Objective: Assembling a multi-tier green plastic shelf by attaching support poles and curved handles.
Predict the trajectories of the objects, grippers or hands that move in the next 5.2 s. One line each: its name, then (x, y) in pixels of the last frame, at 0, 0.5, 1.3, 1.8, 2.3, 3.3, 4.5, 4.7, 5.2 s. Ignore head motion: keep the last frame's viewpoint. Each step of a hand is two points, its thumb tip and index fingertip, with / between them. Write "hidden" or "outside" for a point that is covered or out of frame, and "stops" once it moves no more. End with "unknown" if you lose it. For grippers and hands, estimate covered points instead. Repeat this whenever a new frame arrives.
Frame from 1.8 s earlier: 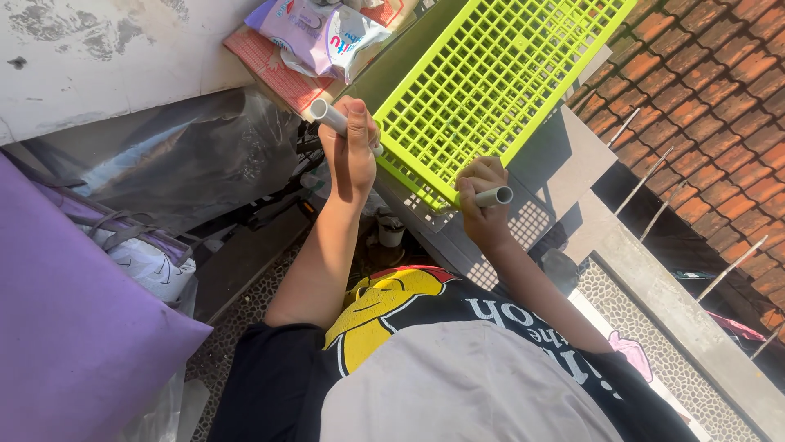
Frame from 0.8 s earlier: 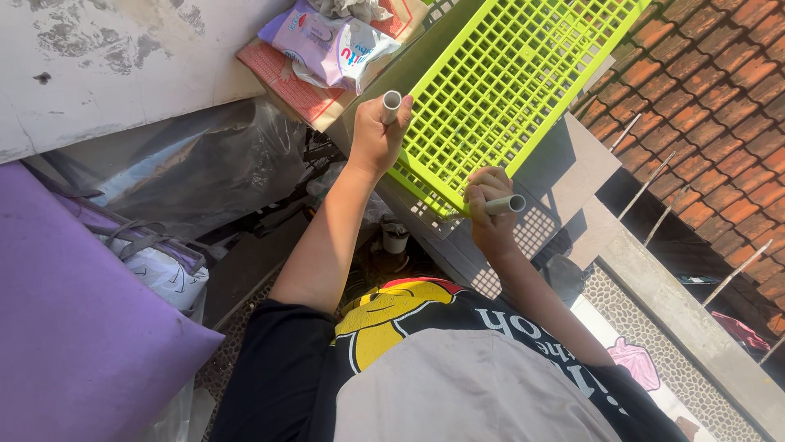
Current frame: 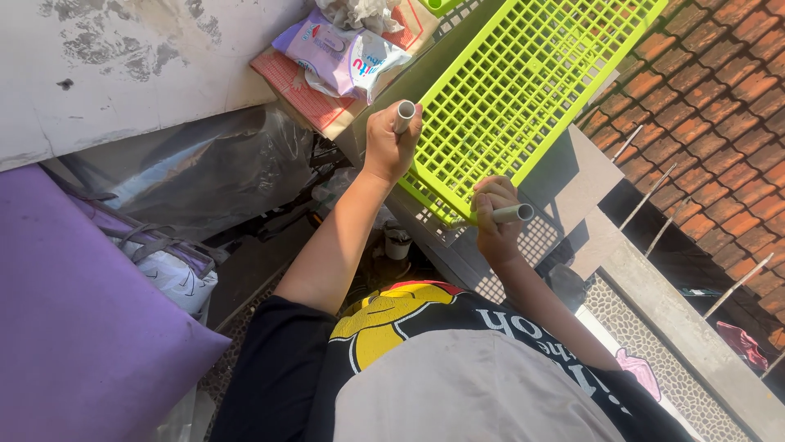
green plastic lattice shelf tier: (442, 5) (442, 5) (442, 5) (442, 5) (442, 5) (442, 5) outside outside (541, 163)
straight grey support pole: (400, 129) (398, 121) (396, 117) (394, 112) (391, 123) (379, 140) (383, 132) (373, 130) (373, 130)
left hand: (417, 106)/(402, 128) (425, 80)/(411, 117) (408, 81)/(404, 119) (398, 78)/(402, 111) (401, 91)/(406, 106) (387, 116)/(381, 128) (391, 126)/(371, 101) (354, 107)/(320, 64) (204, 181)/(268, 150)
right hand: (479, 193)/(475, 209) (479, 193)/(473, 207) (473, 197)/(475, 215) (556, 144)/(558, 102) (472, 157)/(487, 111) outside (621, 85)/(598, 59) (673, 105)/(652, 72) (727, 114)/(701, 99)

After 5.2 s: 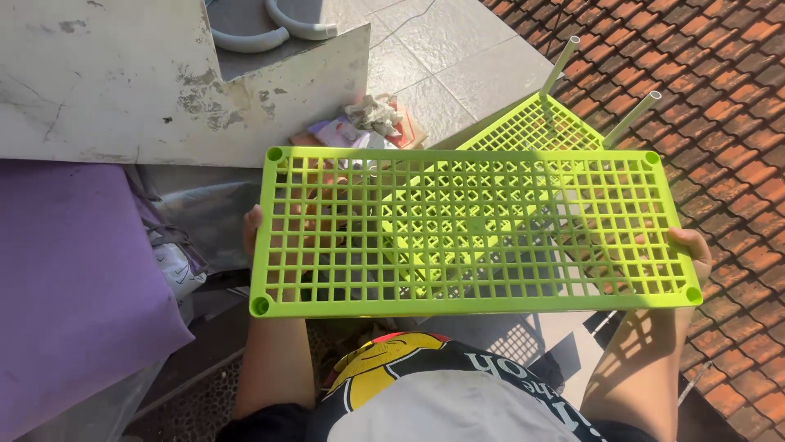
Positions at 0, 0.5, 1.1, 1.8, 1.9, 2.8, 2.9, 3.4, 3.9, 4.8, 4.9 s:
green plastic lattice shelf tier: (475, 228) (438, 183) (503, 147) (502, 130) (506, 119) (491, 124) (499, 130) (508, 146) (506, 151) (525, 151) (524, 145)
straight grey support pole: (367, 195) (367, 195) (367, 195) (362, 201) (365, 202) (367, 201) (376, 205) (379, 196) (375, 196) (383, 205) (383, 205)
left hand: (235, 208)/(285, 193) (292, 258)/(312, 206) (361, 224)/(377, 215) (374, 194)/(380, 169) (377, 195)/(383, 171) (370, 190)/(397, 175) (389, 185)/(402, 177) (384, 176)/(399, 170) (381, 176)/(397, 168) (476, 256)/(480, 200) (472, 255)/(479, 200)
right hand: (676, 236)/(654, 221) (568, 261)/(520, 204) (548, 209)/(554, 166) (542, 200)/(559, 156) (542, 199)/(563, 152) (542, 208)/(564, 162) (541, 213)/(566, 165) (540, 217)/(566, 176) (533, 214)/(561, 176) (542, 221)/(593, 194) (545, 221)/(595, 199)

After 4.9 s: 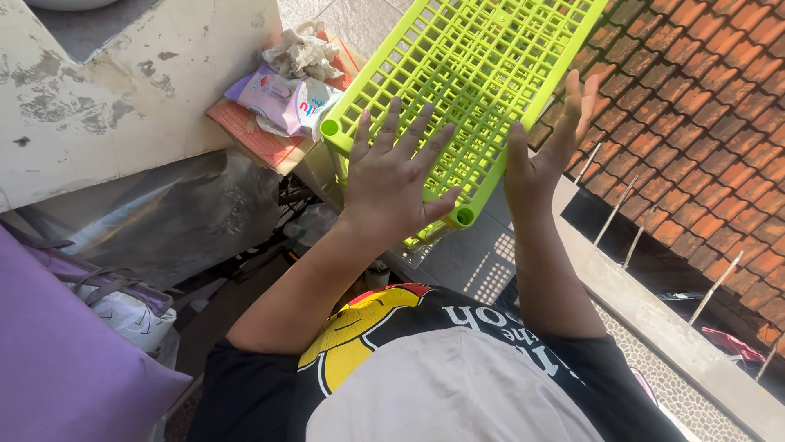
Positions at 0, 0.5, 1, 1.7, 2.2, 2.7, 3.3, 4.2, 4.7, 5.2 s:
green shelf frame with grey poles: (448, 129) (448, 129) (434, 129) (435, 133) (501, 164) (500, 191) (465, 218) (445, 203) (432, 197) (433, 164)
green plastic lattice shelf tier: (491, 39) (499, 39) (489, 32) (454, 49) (544, 54) (550, 79) (537, 126) (532, 123) (493, 104) (487, 89)
left hand: (457, 190)/(448, 124) (460, 202)/(440, 146) (437, 229)/(436, 223) (400, 224)/(396, 237) (365, 195)/(364, 205) (333, 93)/(333, 111) (379, 58)/(364, 35) (417, 184)/(421, 158) (399, 137)/(412, 127) (340, 153)/(371, 148)
right hand: (525, 127)/(576, 86) (467, 201)/(459, 145) (562, 87)/(585, 52) (556, 38)/(559, 24) (686, 122)/(692, 113) (650, 279)/(662, 270) (527, 329)/(534, 324) (403, 312)/(423, 263) (461, 252)/(477, 229) (460, 214)/(464, 214)

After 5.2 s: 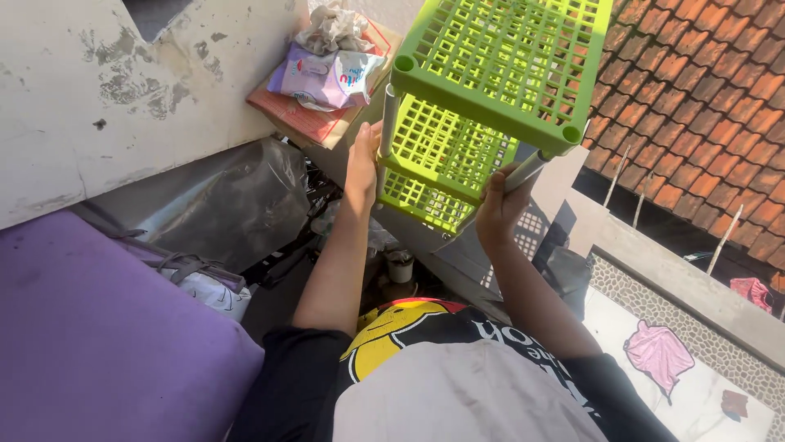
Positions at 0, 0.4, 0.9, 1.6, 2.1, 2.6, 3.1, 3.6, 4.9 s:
green shelf frame with grey poles: (460, 129) (458, 111) (462, 92) stops
green plastic lattice shelf tier: (515, 43) (505, 16) outside (505, 10) (496, 25) (499, 34) outside stops
left hand: (368, 125)/(395, 120) (397, 128)/(385, 105) (404, 100)/(402, 93) (391, 101)/(400, 98) (385, 82)/(404, 82) (386, 84)/(402, 85) (421, 49)/outside (451, 89)/(436, 24) outside
right hand: (497, 171)/(500, 172) (482, 165)/(487, 165) (506, 138)/(557, 93) (507, 147)/(536, 115) (520, 180)/(543, 136) (503, 181)/(534, 138) (477, 118)/(475, 71) (463, 133)/(460, 84) (404, 172)/(389, 126)

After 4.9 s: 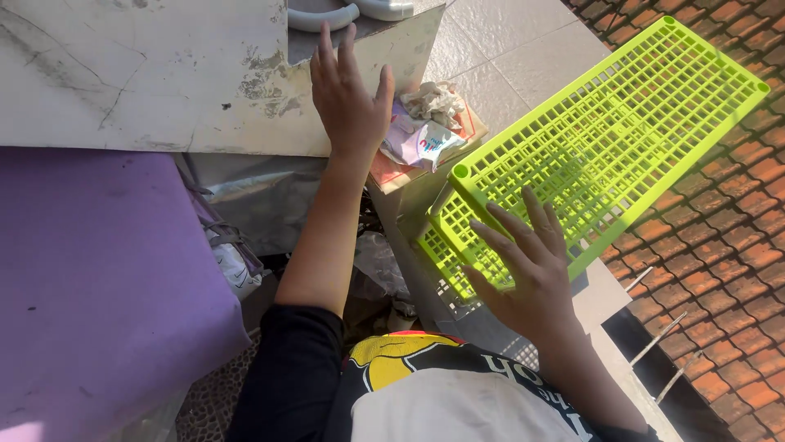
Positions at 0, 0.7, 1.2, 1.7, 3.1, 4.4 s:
curved grey plastic handle: (313, 21) (315, 47) (322, 87) (372, 204) (577, 201) (560, 210)
left hand: (386, 70)/(349, 27) (336, 63)/(333, 33) (372, 122)/(359, 98) (387, 196)/(390, 185) (530, 166)/(546, 163) (497, 177)/(513, 165)
right hand: (467, 264)/(473, 222) (424, 284)/(412, 247) (417, 293)/(406, 255) (423, 286)/(430, 229) (596, 239)/(595, 217) (579, 247)/(590, 222)

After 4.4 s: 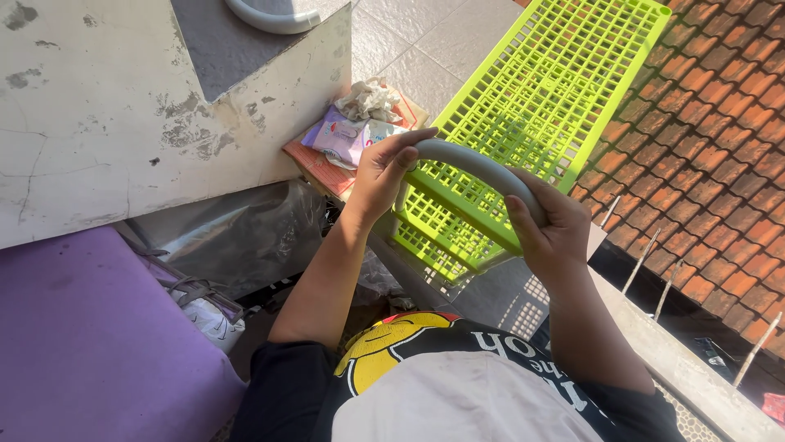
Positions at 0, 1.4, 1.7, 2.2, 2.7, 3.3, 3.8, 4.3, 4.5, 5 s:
green shelf frame with grey poles: (485, 178) (485, 178) (485, 178) (485, 178) (486, 174) (519, 172) (564, 226) (522, 244) (509, 247) (516, 261)
green plastic lattice shelf tier: (552, 98) (552, 98) (552, 98) (552, 98) (533, 96) (567, 114) (616, 138) (580, 177) (573, 185) (580, 200)
curved grey plastic handle: (481, 166) (475, 147) (455, 139) (473, 159) (465, 167) (426, 142) (406, 94) (392, 66) (405, 48) (446, 32)
left hand: (417, 150)/(431, 133) (406, 164)/(424, 167) (405, 161)/(427, 162) (402, 166)/(424, 155) (457, 250)/(433, 220) (446, 243)/(403, 207) (421, 211)/(411, 184) (389, 198)/(390, 173) (394, 176)/(392, 153) (467, 254)/(475, 252)
right hand: (507, 197)/(512, 170) (414, 156)/(410, 134) (459, 165)/(455, 107) (508, 190)/(509, 151) (567, 144)/(544, 134) (545, 167)/(568, 135) (612, 182)/(572, 157) (734, 287)/(718, 237) (682, 315)/(681, 273) (630, 334)/(646, 303)

